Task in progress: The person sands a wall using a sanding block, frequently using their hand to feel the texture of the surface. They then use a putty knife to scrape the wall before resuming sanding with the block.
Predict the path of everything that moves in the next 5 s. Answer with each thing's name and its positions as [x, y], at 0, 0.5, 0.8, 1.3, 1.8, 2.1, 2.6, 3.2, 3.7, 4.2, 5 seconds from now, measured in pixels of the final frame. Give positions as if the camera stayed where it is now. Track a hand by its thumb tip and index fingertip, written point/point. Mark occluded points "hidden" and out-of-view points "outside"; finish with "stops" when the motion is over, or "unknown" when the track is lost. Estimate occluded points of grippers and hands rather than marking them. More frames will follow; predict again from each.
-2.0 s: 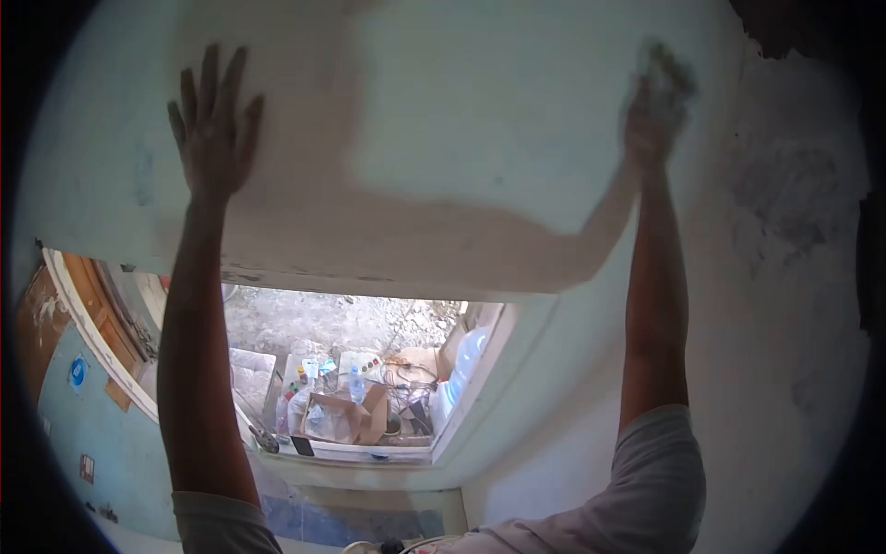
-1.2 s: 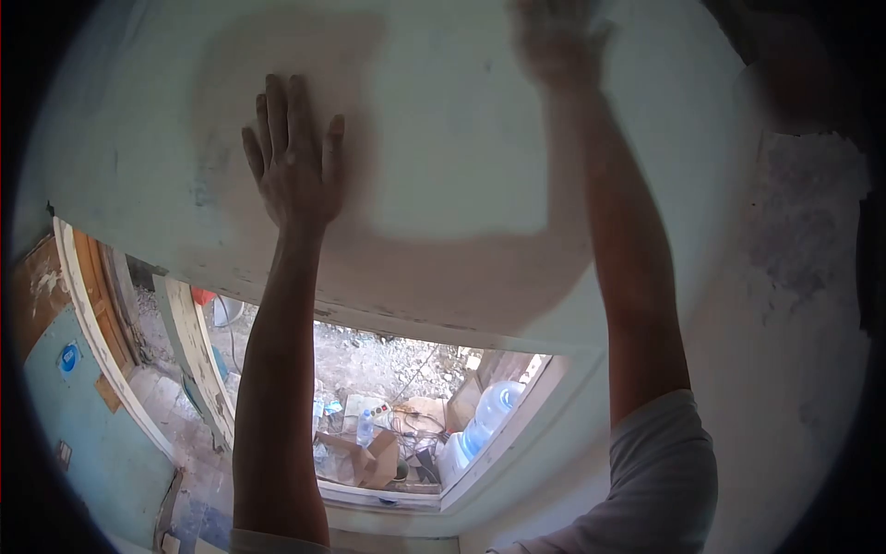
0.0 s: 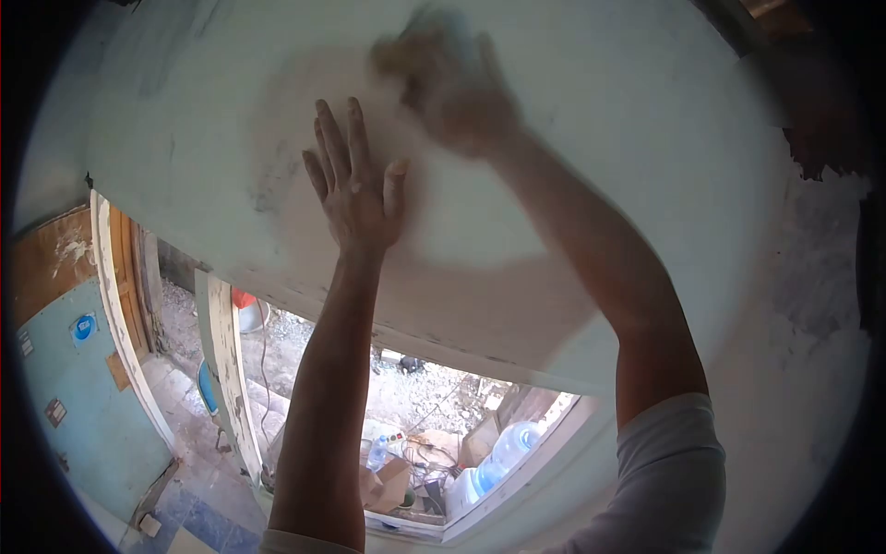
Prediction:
worn folded sandpaper pad: [419, 58] [634, 59] [568, 103] [570, 125] [718, 165] [668, 205] [616, 278] [616, 337] [728, 300] [724, 308] [707, 254]
left hand: [408, 156]/[350, 103] [410, 155]/[375, 105] [405, 152]/[381, 105] [408, 153]/[381, 104] [403, 154]/[385, 103] [402, 156]/[383, 104] [610, 168]/[634, 132] [628, 179]/[649, 151] [629, 183]/[649, 156] [627, 185]/[646, 157] [632, 179]/[649, 149]
right hand: [407, 114]/[396, 80] [579, 80]/[602, 48] [550, 156]/[556, 105] [545, 185]/[559, 126] [672, 166]/[702, 148] [637, 248]/[660, 205] [596, 316]/[616, 270] [598, 366]/[611, 330] [699, 311]/[726, 291] [690, 323]/[717, 302] [731, 248]/[754, 234]

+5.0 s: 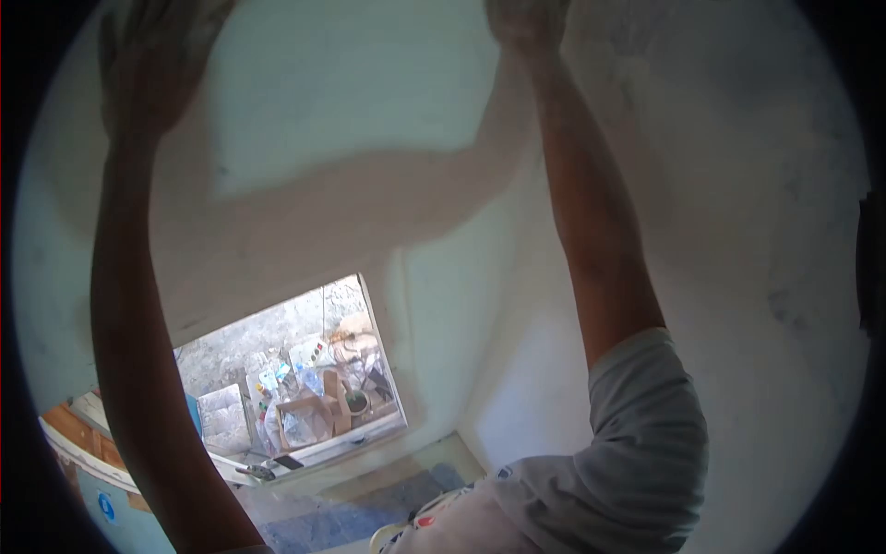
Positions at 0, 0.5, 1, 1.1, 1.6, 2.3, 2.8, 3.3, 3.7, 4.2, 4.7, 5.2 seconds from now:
worn folded sandpaper pad: [400, 5] outside [151, 43] [165, 6] hidden hidden hidden outside outside [378, 30] [171, 76] hidden
right hand: outside [311, 30]/outside [174, 115]/[134, 68] [185, 78]/[148, 31] unknown

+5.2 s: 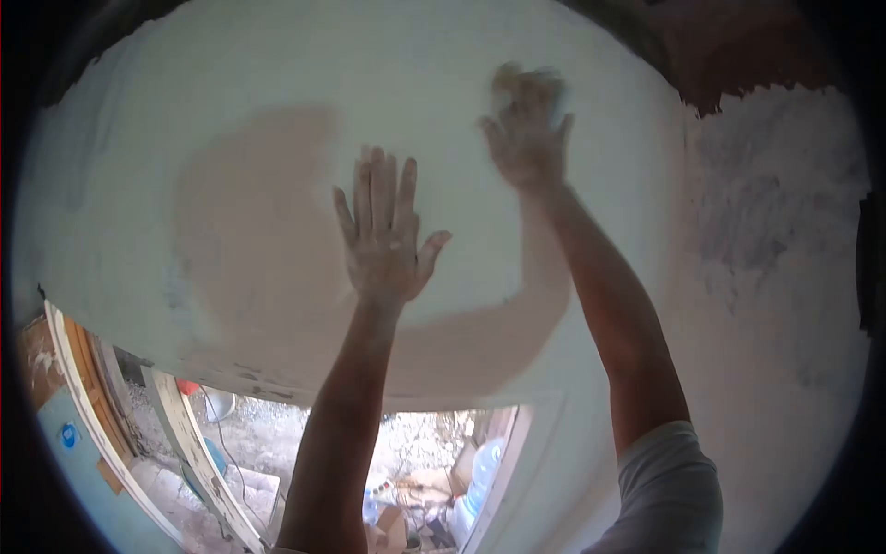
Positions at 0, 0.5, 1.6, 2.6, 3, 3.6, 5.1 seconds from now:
worn folded sandpaper pad: [527, 94] [643, 124] outside outside outside outside outside
left hand: [446, 227]/[408, 162] [445, 235]/[426, 184] [439, 240]/[425, 186] [418, 255]/[407, 205] [413, 256]/[399, 207] [399, 255]/[383, 210] [380, 186]/[360, 140]
right hand: [480, 127]/[505, 85] [610, 119]/[625, 102] outside outside outside outside [580, 3]/outside

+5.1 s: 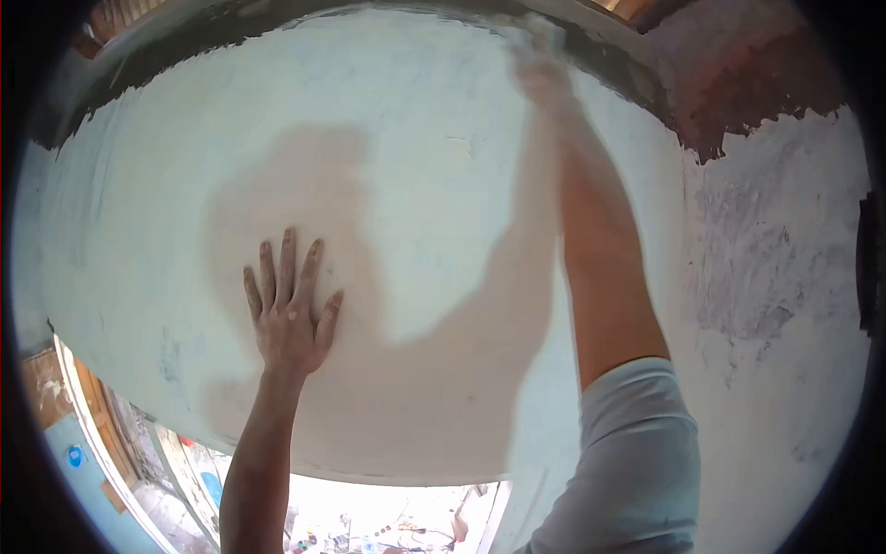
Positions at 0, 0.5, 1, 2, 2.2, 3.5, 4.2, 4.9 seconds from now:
worn folded sandpaper pad: [537, 37] [488, 48] [655, 111] [558, 60] [404, 62] [334, 520] [147, 388] [313, 145]
left hand: [337, 293]/[315, 245] [384, 281]/[361, 231] [372, 243]/[361, 191] [448, 296]/[445, 243] [485, 351]/[483, 308] outside/[355, 525] [168, 402]/[159, 385] [317, 167]/[305, 130]
right hand: [561, 45]/[525, 37] [459, 73]/[453, 46] [627, 113]/[618, 97] [544, 70]/[553, 51] [375, 71]/[382, 45] [374, 514]/[356, 502] [554, 394]/[560, 369] [565, 352]/[577, 315]

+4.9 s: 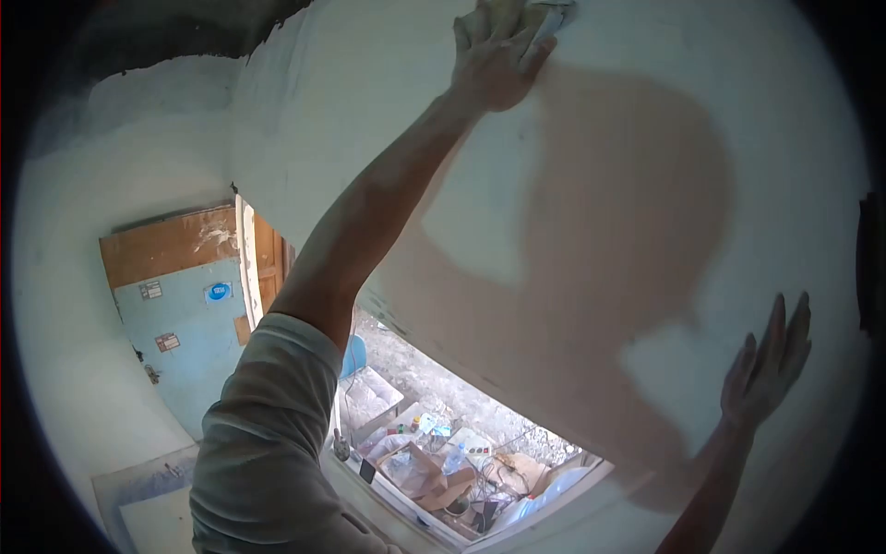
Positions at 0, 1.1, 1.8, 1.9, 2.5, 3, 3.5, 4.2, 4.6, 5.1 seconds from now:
worn folded sandpaper pad: [518, 19] [375, 28] [387, 61] [494, 60] [404, 93] [338, 172] [544, 221] [778, 114] [389, 7] hidden
left hand: [523, 40]/[508, 6] [395, 28]/[385, 21] [412, 65]/[397, 49] [531, 86]/[526, 60] [431, 109]/[413, 86] [356, 173]/[345, 154] [566, 269]/[579, 220] [782, 146]/[790, 110] outside outside
right hand: [753, 337]/[782, 297] [751, 334]/[779, 292] [748, 338]/[778, 293] [748, 338]/[779, 293] [762, 368]/[792, 328] [759, 391]/[791, 350] [760, 390]/[789, 349] [756, 384]/[787, 350] [760, 386]/[793, 354] [759, 391]/[791, 357]

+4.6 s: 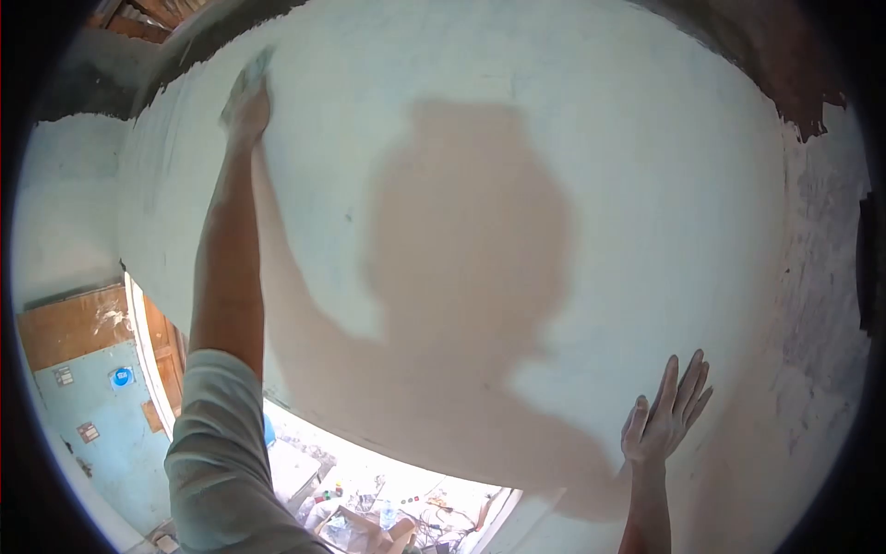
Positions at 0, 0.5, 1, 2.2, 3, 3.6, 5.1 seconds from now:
worn folded sandpaper pad: [249, 83] hidden hidden [750, 148] [566, 84] [339, 110] [421, 249]
left hand: [264, 72]/[261, 54] outside outside [766, 187]/[774, 169] [603, 92]/[604, 66] [368, 114]/[348, 85] [455, 283]/[457, 238]

